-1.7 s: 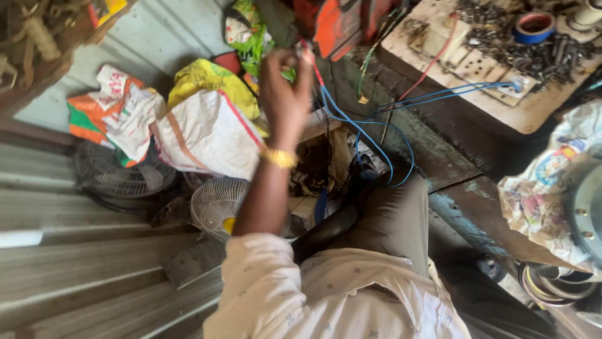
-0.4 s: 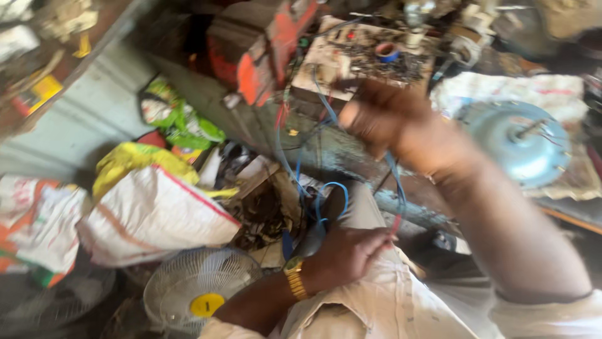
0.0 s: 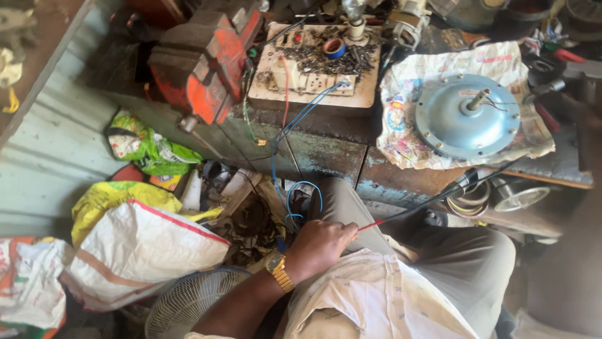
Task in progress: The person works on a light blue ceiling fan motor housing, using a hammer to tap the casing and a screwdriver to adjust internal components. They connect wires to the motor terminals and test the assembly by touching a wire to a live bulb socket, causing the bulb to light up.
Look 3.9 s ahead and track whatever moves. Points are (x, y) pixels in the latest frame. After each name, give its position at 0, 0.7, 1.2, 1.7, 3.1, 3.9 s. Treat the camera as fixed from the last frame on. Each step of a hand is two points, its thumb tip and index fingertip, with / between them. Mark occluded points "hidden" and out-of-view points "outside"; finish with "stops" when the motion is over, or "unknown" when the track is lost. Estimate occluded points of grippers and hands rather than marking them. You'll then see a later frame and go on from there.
blue test lead with red sleeve: (372, 225) (466, 219) (523, 202) (401, 154) (427, 154) (447, 123)
blue test lead: (442, 196) (538, 260) (549, 252) (576, 209) (499, 184) (549, 146)
left hand: (355, 237)/(350, 237) (475, 229)/(480, 216) (525, 208)/(539, 210) (402, 157)/(409, 151) (436, 156)/(441, 148) (446, 126)/(448, 118)
right hand: outside/(571, 96) (562, 255)/(531, 254) (559, 255)/(539, 233) (577, 220)/(580, 212) (507, 203)/(515, 189) (565, 161)/(563, 154)

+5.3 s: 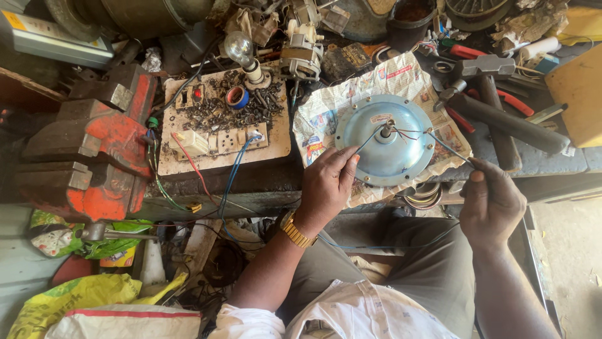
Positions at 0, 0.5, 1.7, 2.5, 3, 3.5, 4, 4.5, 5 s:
blue test lead with red sleeve: (357, 151) (359, 152) (359, 151) (360, 152) (358, 153) (352, 158) (366, 162) (365, 163) (384, 155)
blue test lead: (461, 156) (456, 164) (447, 166) (458, 164) (441, 166) (460, 177) (456, 166) (451, 163) (448, 165)
left hand: (357, 156)/(358, 145) (358, 156)/(359, 146) (358, 156)/(359, 146) (359, 157)/(358, 148) (358, 158)/(358, 148) (350, 164)/(351, 155) (364, 171)/(365, 161) (364, 170)/(365, 160) (382, 163)/(383, 151)
right hand: (477, 169)/(472, 165) (472, 175)/(468, 166) (463, 179)/(461, 167) (472, 180)/(470, 168) (457, 181)/(456, 169) (475, 197)/(472, 186) (469, 184)/(467, 173) (464, 180)/(462, 170) (459, 180)/(457, 170)

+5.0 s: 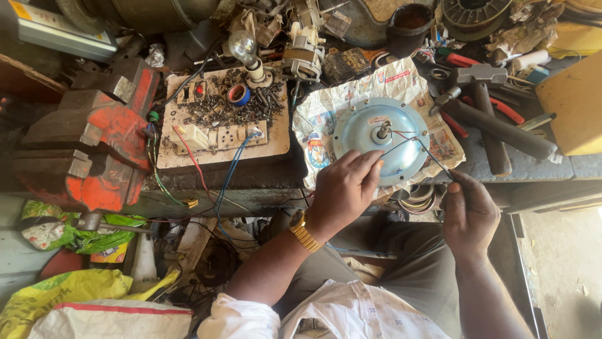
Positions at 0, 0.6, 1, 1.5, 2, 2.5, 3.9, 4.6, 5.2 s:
blue test lead with red sleeve: (381, 156) (379, 149) (378, 149) (379, 148) (378, 148) (379, 147) (359, 171) (276, 244) outside
blue test lead: (443, 169) (442, 168) (438, 167) (444, 168) (444, 168) (442, 168) (462, 173) (288, 274) outside
left hand: (379, 164)/(380, 152) (378, 159)/(379, 148) (378, 158)/(377, 147) (378, 156)/(379, 147) (379, 156)/(380, 145) (379, 157)/(379, 146) (361, 173)/(363, 169) (256, 238)/(272, 272) outside
right hand: (454, 183)/(452, 174) (452, 185)/(451, 174) (450, 184)/(449, 174) (453, 184)/(453, 174) (458, 187)/(456, 176) (454, 184)/(452, 174) (470, 188)/(468, 179) (328, 294)/(340, 240) (288, 254)/(281, 251)

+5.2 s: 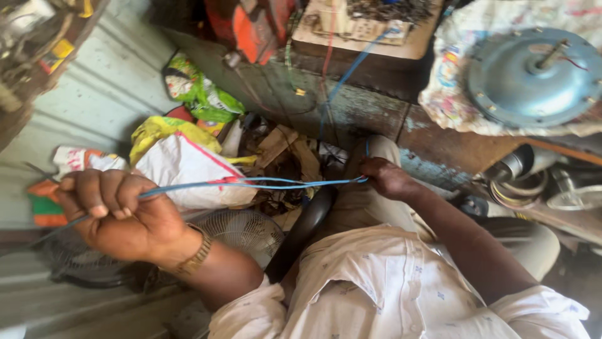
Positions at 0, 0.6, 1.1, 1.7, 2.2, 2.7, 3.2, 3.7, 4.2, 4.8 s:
light blue fan motor housing: (536, 77) (536, 77) (536, 77) (536, 77) (536, 77) (536, 77) (536, 77) outside (586, 110) (572, 112)
blue test lead with red sleeve: (212, 183) (327, 138) (285, 84) (273, 93) (296, 66) (286, 72) (282, 88) stops
blue test lead: (212, 186) (336, 145) (295, 87) (287, 96) (302, 73) (293, 75) (283, 86) stops
left hand: (59, 196)/(67, 190) (321, 136)/(333, 130) (251, 57)/(261, 53) (233, 73)/(251, 78) (275, 33)/(273, 50) (267, 37)/(258, 42) (455, 60)/(443, 56) outside outside (598, 104)/outside
right hand: (366, 181)/(360, 175) (344, 155)/(349, 148) (326, 137)/(323, 108) (290, 110)/(285, 87) (306, 88)/(307, 76) (316, 100)/(314, 78) (440, 195)/(447, 171) outside outside outside

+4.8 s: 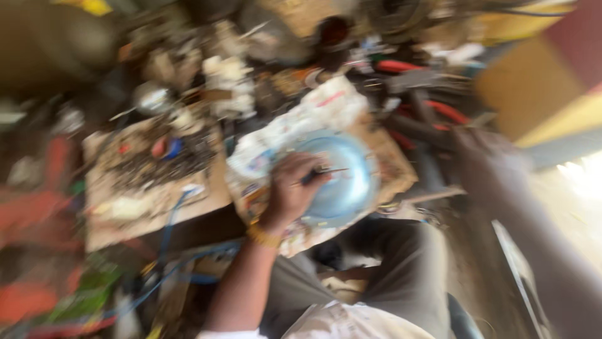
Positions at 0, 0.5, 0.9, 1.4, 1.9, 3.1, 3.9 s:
light blue fan motor housing: (326, 179) (348, 177) (335, 185) (339, 187) (338, 181) (357, 192) (321, 188)
crumpled newspaper sheet: (322, 166) (322, 166) (322, 166) (348, 178) (336, 164) (332, 175) (335, 177)
small ball-peen hammer: (442, 137) (452, 125) (460, 117) (469, 106) stops
left hand: (331, 175)/(324, 163) (351, 177)/(360, 158) (312, 157)/(295, 132) (299, 154)/(299, 148) (294, 191)/(293, 172) (338, 223)/(311, 182) (321, 198)/(313, 179)
right hand: (446, 159)/(456, 137) (361, 119)/(366, 100) (411, 109)/(418, 87) (543, 148)/(563, 121) (359, 158)/(355, 126) (405, 174)/(410, 166) (324, 104)/(322, 94)

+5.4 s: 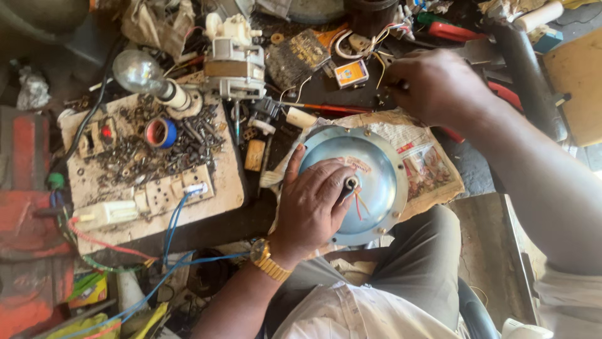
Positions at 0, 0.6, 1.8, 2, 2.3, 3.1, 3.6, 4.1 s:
small ball-peen hammer: (529, 80) (529, 80) (529, 80) (529, 80) (529, 80) (529, 80) (549, 63) (479, 167)
small bolt: (403, 85) (420, 172) (399, 175) (400, 184) (401, 186) (398, 183) (397, 189) (397, 189)
left hand: (354, 194)/(351, 169) (354, 200)/(354, 177) (359, 195)/(358, 176) (359, 194)/(358, 175) (356, 195)/(357, 177) (358, 193)/(358, 172) (358, 193)/(360, 172) (368, 198)/(362, 170)
right hand: (389, 93)/(387, 80) (434, 194)/(435, 180) (418, 199)/(402, 181) (413, 195)/(406, 184) (417, 199)/(406, 183) (404, 193)/(401, 182) (513, 104)/(543, 60) (497, 195)/(495, 159)

